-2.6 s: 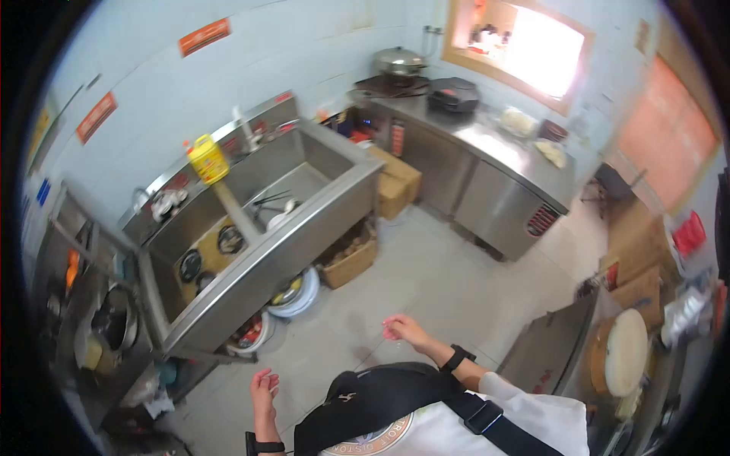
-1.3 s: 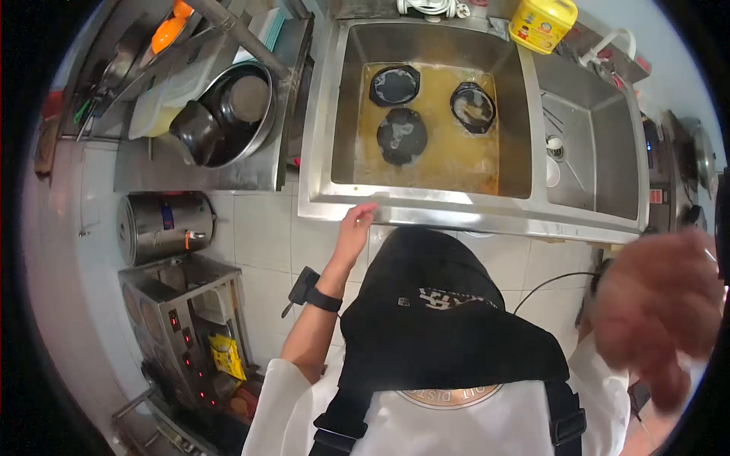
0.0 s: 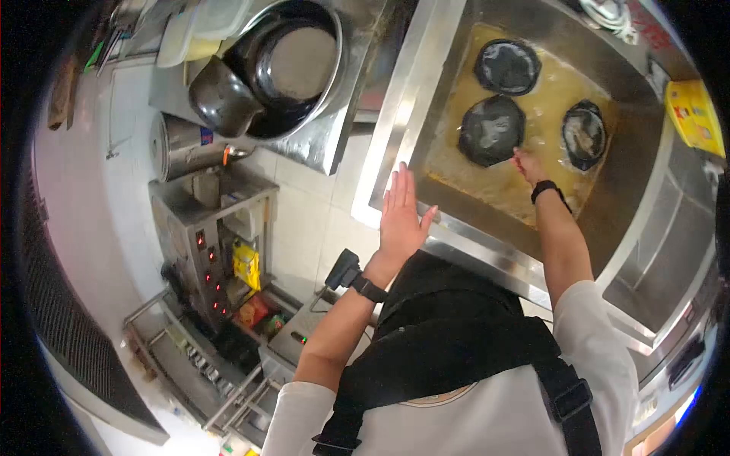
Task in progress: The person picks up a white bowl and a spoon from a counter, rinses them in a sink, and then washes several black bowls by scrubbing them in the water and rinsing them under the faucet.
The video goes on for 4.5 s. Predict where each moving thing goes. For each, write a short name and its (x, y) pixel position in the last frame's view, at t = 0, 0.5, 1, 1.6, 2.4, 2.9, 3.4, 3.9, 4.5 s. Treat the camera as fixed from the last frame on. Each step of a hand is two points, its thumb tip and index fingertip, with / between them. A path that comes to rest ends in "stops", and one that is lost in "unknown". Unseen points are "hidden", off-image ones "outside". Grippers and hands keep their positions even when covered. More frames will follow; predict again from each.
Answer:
black bowl: (492, 130) (530, 147) (514, 157) (511, 103) (565, 64) (587, 57) (569, 62) (585, 89) (565, 62)
black bowl: (583, 135) (583, 135) (583, 135) (567, 132) (600, 139) stops
grey scrubbing cloth: (658, 78) (658, 78) (658, 78) (658, 78) (658, 78) (658, 78) (602, 49) (581, 59) (557, 86)
left hand: (432, 207)/(412, 172) (477, 171)/(472, 149) (496, 166)/(489, 143) (489, 112)/(481, 86) (540, 72)/(533, 54) (578, 61)/(566, 48) (564, 60)/(552, 34) (573, 72)/(562, 49) (533, 36)/(518, 21)
right hand: (512, 147)/(512, 152) (559, 156)/(561, 161) (531, 183)/(530, 184) (593, 153)/(599, 149) (612, 16)/(618, 15) (618, 8)/(609, 3) (602, 65)/(607, 49) (576, 71)/(582, 52) (558, 106)/(552, 87)

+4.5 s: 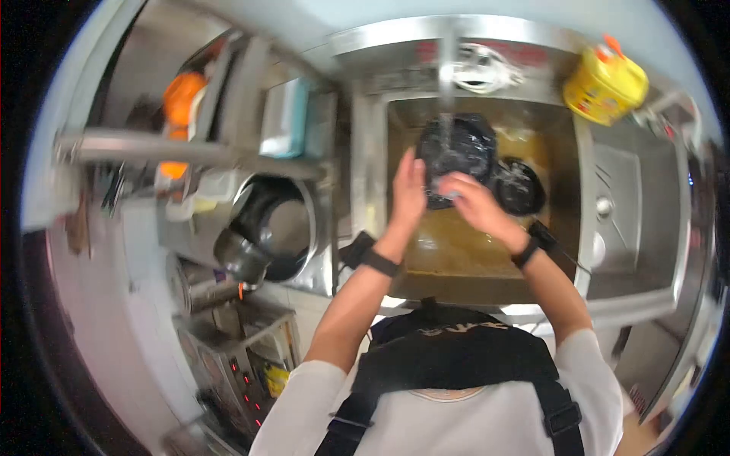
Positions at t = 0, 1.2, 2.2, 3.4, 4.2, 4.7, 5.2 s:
black bowl: (456, 157) (453, 142) (455, 177) (466, 184) (454, 145) (472, 158) (476, 127)
grey scrubbing cloth: (447, 189) (502, 135) (477, 139) (459, 141) (508, 156) (548, 180) (579, 238)
left hand: (421, 161)/(412, 149) (405, 156)/(431, 153) (410, 180)/(434, 175) (449, 192)/(450, 181) (435, 157)/(428, 146) (446, 160)/(436, 151) (460, 163)/(456, 150)
right hand: (455, 201)/(445, 191) (495, 128)/(493, 124) (473, 131)/(471, 128) (464, 142)/(457, 124) (495, 161)/(501, 149) (543, 180)/(546, 172) (578, 247)/(581, 236)

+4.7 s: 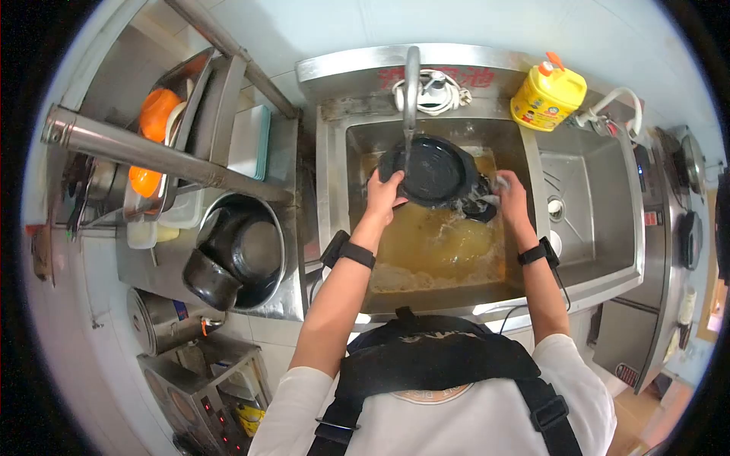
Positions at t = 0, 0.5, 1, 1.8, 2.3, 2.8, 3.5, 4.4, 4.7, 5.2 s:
black bowl: (431, 171) (431, 144) (431, 176) (436, 135) (428, 154) (318, 219) (239, 212) stops
black bowl: (480, 201) (480, 201) (480, 201) (480, 201) (480, 201) (480, 201) (480, 201) (464, 182) (439, 179) (427, 187)
grey scrubbing cloth: (501, 184) (535, 232) (538, 226) (535, 226) (533, 227) (526, 220) (515, 211) (476, 199) (474, 188) (441, 182)
left hand: (410, 172)/(400, 166) (421, 175)/(416, 165) (422, 180)/(420, 179) (420, 158)/(418, 154) (413, 164)/(403, 150) (280, 258)/(296, 237) (216, 232)/(227, 200) (388, 250)/(399, 243) (403, 208)/(404, 195) (410, 193)/(399, 179)
right hand: (496, 184)/(499, 177) (536, 241)/(537, 230) (537, 234)/(541, 226) (536, 233)/(540, 224) (538, 235)/(539, 223) (535, 229)/(537, 216) (516, 217)/(513, 205) (475, 191)/(477, 192) (468, 189)/(468, 183) (424, 166)/(431, 149)

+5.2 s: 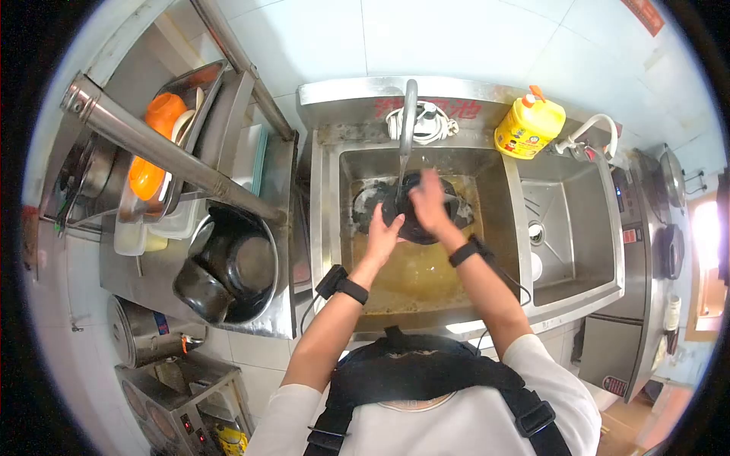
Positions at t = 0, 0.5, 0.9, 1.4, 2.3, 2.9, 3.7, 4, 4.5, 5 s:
black bowl: (417, 210) (419, 212) (417, 214) (405, 203) (405, 214) (428, 194) (420, 195) (402, 196) (403, 186) (407, 208)
grey scrubbing cloth: (429, 206) (387, 199) (435, 189) (445, 201) (399, 182) (463, 175) (398, 185) (412, 200) (432, 222) (448, 220)
left hand: (401, 215)/(391, 202) (386, 222)/(379, 214) (387, 221)/(385, 213) (388, 209)/(376, 201) (413, 235)/(420, 237) (390, 185)/(412, 190) (387, 204)/(390, 196) (372, 203)/(381, 197) (373, 209)/(380, 202) (371, 198)/(362, 196)
right hand: (414, 191)/(422, 175) (394, 214)/(389, 203) (435, 191)/(435, 176) (445, 198)/(444, 183) (392, 183)/(390, 161) (458, 171)/(459, 169) (392, 201)/(389, 177) (428, 160)/(432, 150) (433, 209)/(433, 200) (443, 215)/(441, 209)

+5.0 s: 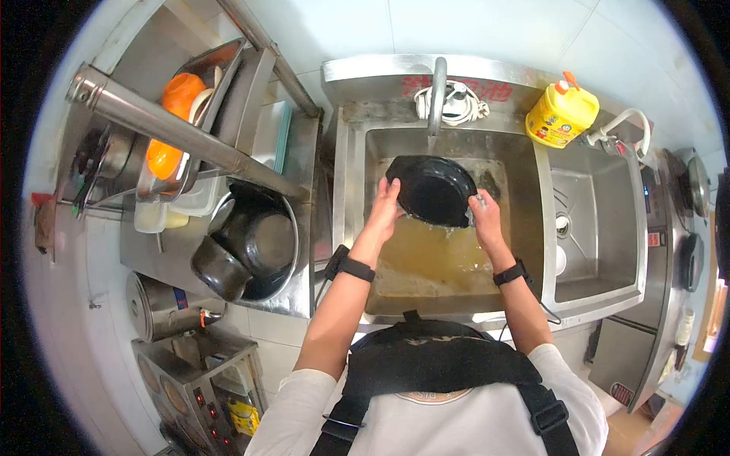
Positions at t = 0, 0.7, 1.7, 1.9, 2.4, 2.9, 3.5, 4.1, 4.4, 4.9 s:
black bowl: (433, 190) (418, 195) (211, 214) (228, 216) (243, 199) stops
black bowl: (396, 190) (396, 190) (396, 190) (396, 190) (396, 190) (396, 190) (422, 202) (433, 208) (414, 194) (407, 182)
grey scrubbing cloth: (476, 205) (492, 255) (477, 275) (473, 263) (463, 247) (443, 216) (438, 197) (480, 181) hidden hidden
left hand: (397, 178)/(387, 176) (403, 207)/(414, 190) (187, 229)/(191, 226) (197, 228)/(201, 220) (216, 215)/(219, 192) (220, 222)/(212, 183) (377, 255)/(382, 237) (420, 227)/(410, 210) (406, 224)/(383, 203) (395, 213)/(386, 198)
right hand: (470, 200)/(468, 194) (499, 256)/(488, 244) (478, 273)/(469, 268) (472, 263)/(464, 258) (461, 252)/(453, 247) (436, 203)/(434, 203) (434, 197)/(438, 191) (469, 185)/(473, 188) (421, 223)/(415, 206) (433, 218)/(428, 211)

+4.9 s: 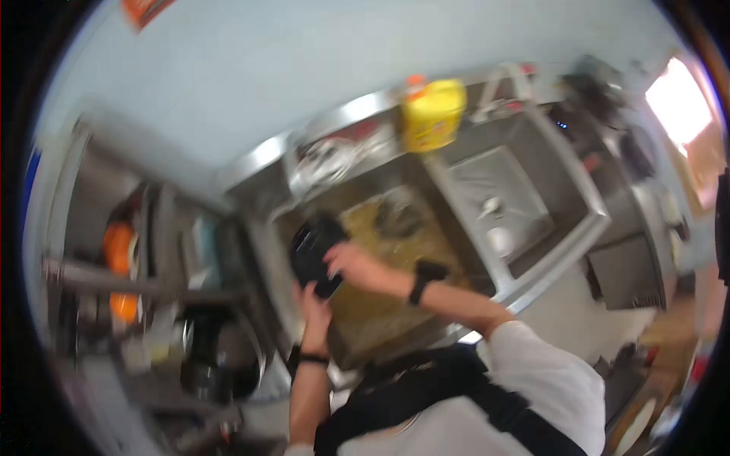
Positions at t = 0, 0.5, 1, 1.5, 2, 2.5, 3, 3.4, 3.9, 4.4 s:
black bowl: (318, 251) (337, 257) (330, 257) (338, 248) (345, 243) (331, 239) (329, 268) (243, 351) (235, 396) (242, 383)
grey scrubbing cloth: hidden hidden (309, 236) (310, 238) (311, 240) (328, 248) (343, 255) (256, 332) (232, 385) (348, 304)
left hand: (314, 283)/(304, 273) (343, 281)/(361, 274) (345, 287)/(356, 281) (313, 261)/(334, 251) (311, 257)/(329, 249) (305, 251)/(312, 243) (328, 288)/(314, 284) (280, 380)/(274, 375) (252, 407)/(239, 411) (289, 389)/(283, 384)
right hand: (342, 274)/(333, 272) (334, 223)/(325, 207) (315, 260)/(303, 240) (355, 212)/(355, 211) (323, 257)/(309, 245) (352, 204)/(345, 209) (332, 263)/(339, 261) (251, 345)/(250, 337) (235, 396)/(231, 386) (342, 306)/(340, 302)

